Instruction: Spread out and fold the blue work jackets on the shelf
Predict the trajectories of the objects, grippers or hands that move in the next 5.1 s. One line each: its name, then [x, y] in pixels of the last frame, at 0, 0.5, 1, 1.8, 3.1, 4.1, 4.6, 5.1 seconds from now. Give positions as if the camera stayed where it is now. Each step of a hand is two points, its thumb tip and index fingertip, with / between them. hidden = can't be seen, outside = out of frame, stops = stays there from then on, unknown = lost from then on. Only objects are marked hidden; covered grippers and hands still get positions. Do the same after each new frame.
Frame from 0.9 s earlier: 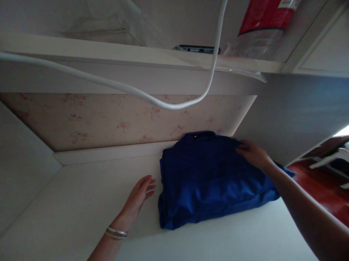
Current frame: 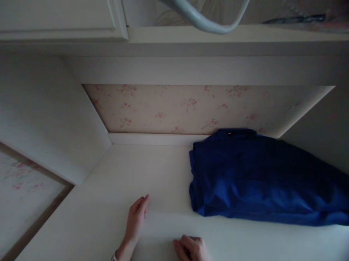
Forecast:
blue work jacket: [256, 178] [256, 178] [256, 178] [256, 178] [256, 178] [259, 179] [234, 165] [181, 211]
left hand: [148, 197]/[143, 212] [149, 197]/[144, 211] [153, 197]/[146, 210] [155, 197]/[147, 210] [156, 197]/[148, 210] [208, 167]/[207, 171] [147, 144]/[145, 148] unknown

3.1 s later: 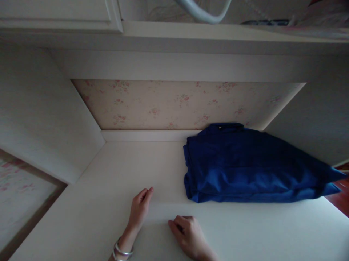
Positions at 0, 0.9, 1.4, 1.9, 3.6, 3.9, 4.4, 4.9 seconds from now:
blue work jacket: [246, 164] [244, 165] [222, 153] [176, 198] [142, 209] [127, 201] [126, 203] [129, 195]
left hand: [152, 189]/[146, 202] [200, 158]/[200, 162] [142, 138]/[141, 141] unknown

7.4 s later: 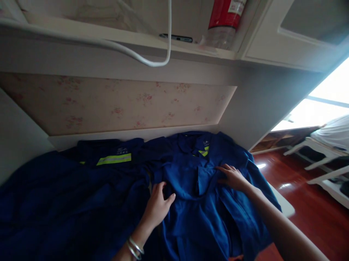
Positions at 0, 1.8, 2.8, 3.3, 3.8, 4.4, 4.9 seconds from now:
blue work jacket: [210, 199] [63, 210] [73, 222] [64, 252] outside [85, 232] [38, 257]
left hand: [173, 193]/[166, 184] outside unknown
right hand: [221, 180]/[215, 168] [106, 159]/[117, 148] outside outside [95, 243]/[83, 229] [162, 149]/[162, 146] [80, 145]/[76, 137]

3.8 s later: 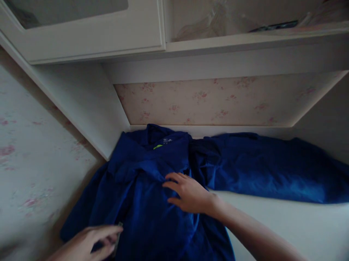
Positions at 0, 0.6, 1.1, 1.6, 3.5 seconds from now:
blue work jacket: [153, 199] [157, 194] [154, 193] [156, 194] [156, 185]
right hand: [172, 202]/[163, 190] [216, 145]/[214, 143] [162, 130]/[159, 125] [155, 173]/[154, 155] [208, 169]/[205, 169]

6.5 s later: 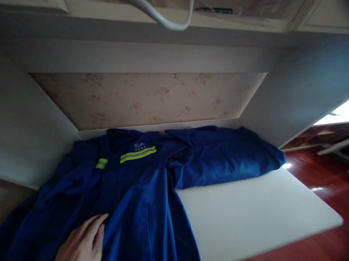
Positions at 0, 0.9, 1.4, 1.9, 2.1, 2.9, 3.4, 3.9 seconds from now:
blue work jacket: [226, 156] [222, 158] [225, 169] [231, 187] [232, 191] [229, 198] stops
right hand: [161, 238]/[169, 255] [200, 141]/[200, 138] unknown

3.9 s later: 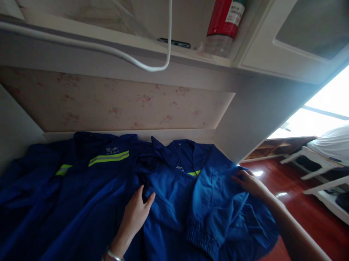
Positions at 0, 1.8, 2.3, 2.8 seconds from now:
blue work jacket: [199, 203] outside [45, 220] [69, 215]
left hand: [152, 193]/[144, 186] outside unknown
right hand: [234, 177]/[236, 176] [133, 121]/[137, 118] [87, 200]/[79, 183] [161, 141]/[160, 144]

